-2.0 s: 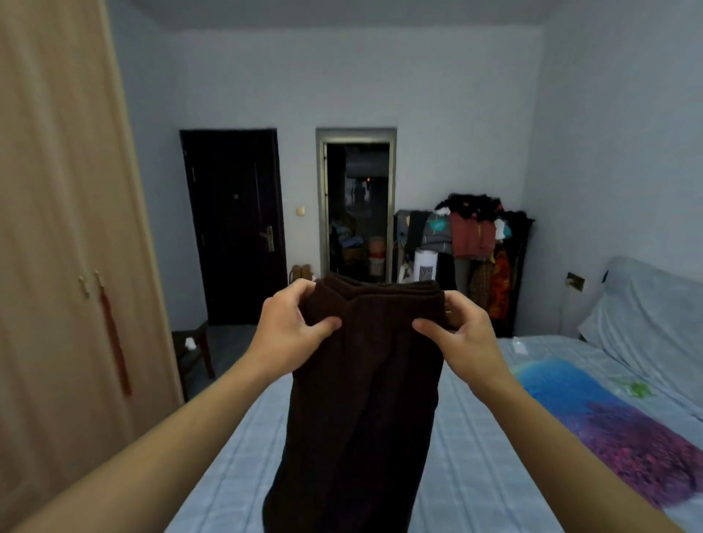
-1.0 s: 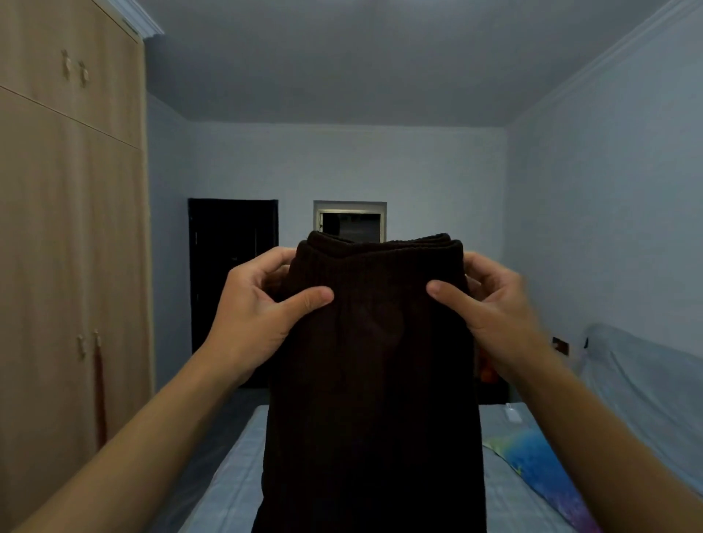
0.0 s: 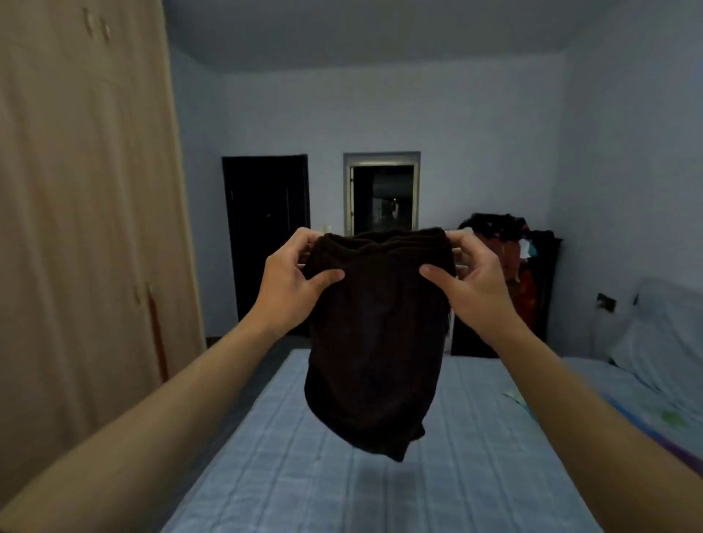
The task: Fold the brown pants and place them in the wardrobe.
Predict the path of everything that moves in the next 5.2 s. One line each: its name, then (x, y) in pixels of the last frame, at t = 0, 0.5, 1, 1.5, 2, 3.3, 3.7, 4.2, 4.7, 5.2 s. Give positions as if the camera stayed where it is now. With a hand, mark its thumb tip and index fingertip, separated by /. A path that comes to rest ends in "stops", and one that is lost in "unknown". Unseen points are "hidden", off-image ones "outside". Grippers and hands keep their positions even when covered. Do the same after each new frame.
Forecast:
brown pants: (377, 335) outside outside outside outside outside outside outside outside outside
left hand: (344, 275)/(334, 251) outside outside outside outside outside outside (376, 523)/(384, 515) outside outside
right hand: (421, 269)/(428, 245) outside outside outside outside outside outside outside outside outside

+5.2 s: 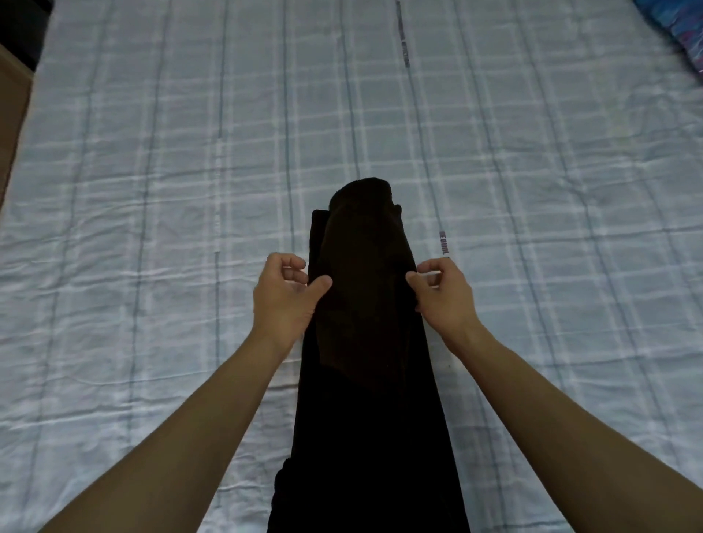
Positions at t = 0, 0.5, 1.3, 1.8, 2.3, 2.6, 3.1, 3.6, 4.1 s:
brown pants: (366, 379) (364, 384) (362, 344) (362, 383) (359, 498) outside hidden hidden hidden
left hand: (328, 276)/(308, 268) (335, 291)/(356, 310) (335, 261)/(323, 230) (334, 362)/(331, 355) outside outside unknown
right hand: (409, 270)/(415, 269) (370, 329)/(386, 317) (400, 263)/(404, 261) (384, 367)/(406, 327) outside/(402, 501) outside unknown

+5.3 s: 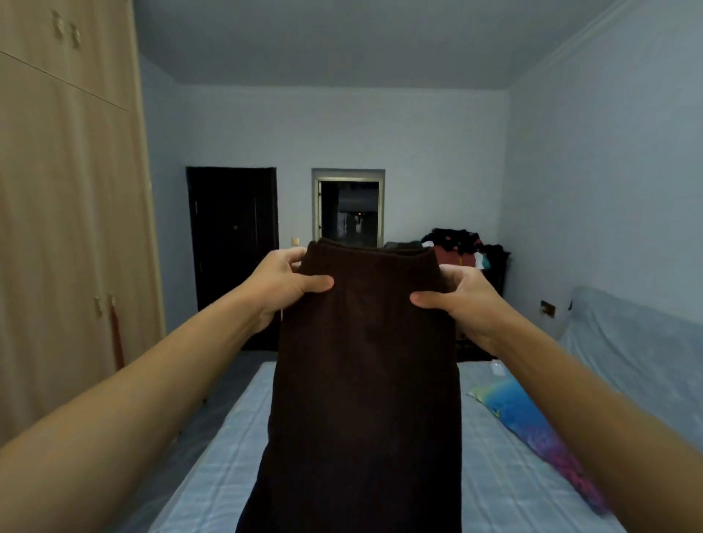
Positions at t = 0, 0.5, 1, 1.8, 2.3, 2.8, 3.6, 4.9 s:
brown pants: (366, 390) (342, 304) outside outside outside (346, 525) outside outside
left hand: (333, 282)/(332, 261) (316, 225)/(310, 203) outside outside (318, 530)/(314, 512) (324, 483)/(316, 470) outside/(338, 516) outside
right hand: (411, 301)/(410, 278) (391, 236)/(402, 213) outside outside (373, 530)/(373, 523) (363, 472)/(365, 472) outside/(359, 511) outside

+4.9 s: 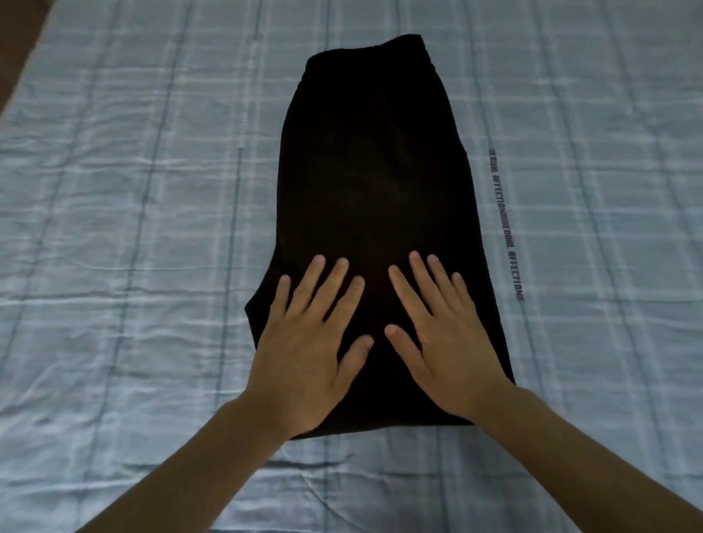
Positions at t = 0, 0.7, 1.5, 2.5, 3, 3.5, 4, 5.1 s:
brown pants: (373, 247) (378, 245) (396, 237) (357, 184) (363, 183) (368, 196) (294, 490) hidden
left hand: (368, 333)/(356, 278) (335, 432)/(367, 352) (312, 248)/(325, 175) (359, 156)/(355, 126) (348, 190)/(296, 131) (366, 207)/(311, 130) unknown
right hand: (390, 323)/(396, 269) (459, 402)/(429, 342) (465, 230)/(445, 197) (370, 135)/(370, 113) (375, 198)/(412, 120) (375, 205)/(405, 125) unknown

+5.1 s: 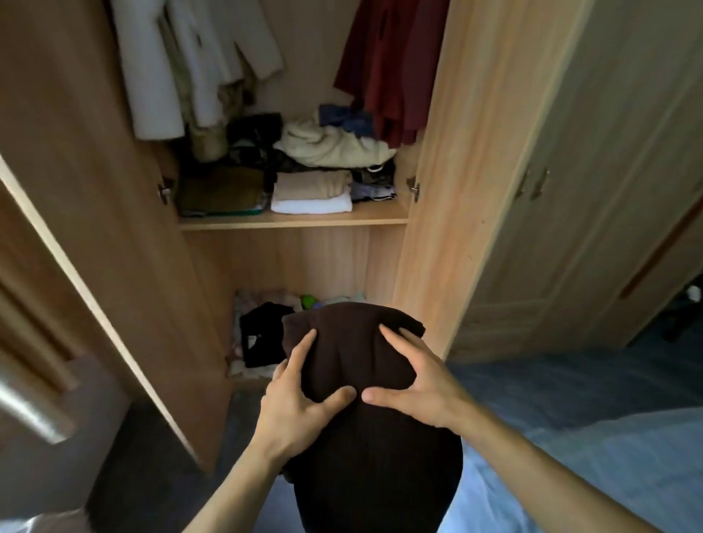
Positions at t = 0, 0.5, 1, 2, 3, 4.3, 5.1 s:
brown pants: (368, 418) (327, 326) (309, 293) (323, 337) (329, 333) (330, 339) (331, 340)
left hand: (353, 391)/(314, 327) (320, 297)/(289, 272) (299, 270)/(275, 258) (316, 320)/(306, 308) (324, 327)/(314, 313) (326, 340)/(326, 329) (322, 356)/(324, 335)
right hand: (364, 395)/(381, 321) (325, 303)/(333, 270) (303, 274)/(311, 254) (319, 322)/(324, 307) (328, 331)/(335, 312) (330, 333)/(333, 324) (333, 356)/(335, 332)

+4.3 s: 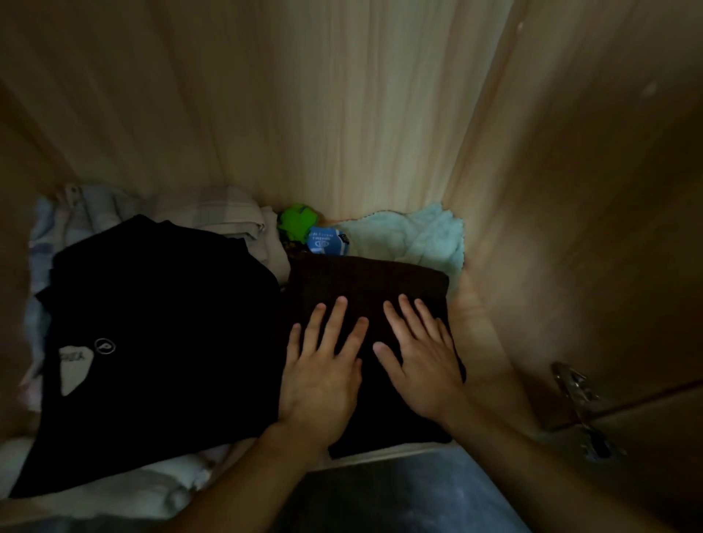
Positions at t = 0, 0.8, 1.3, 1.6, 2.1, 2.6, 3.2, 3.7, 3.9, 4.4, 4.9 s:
left hand: (361, 365)/(362, 320) (345, 420)/(352, 341) (265, 342)/(248, 267) unknown
right hand: (379, 343)/(386, 299) (388, 423)/(392, 329) (434, 305)/(449, 227) unknown

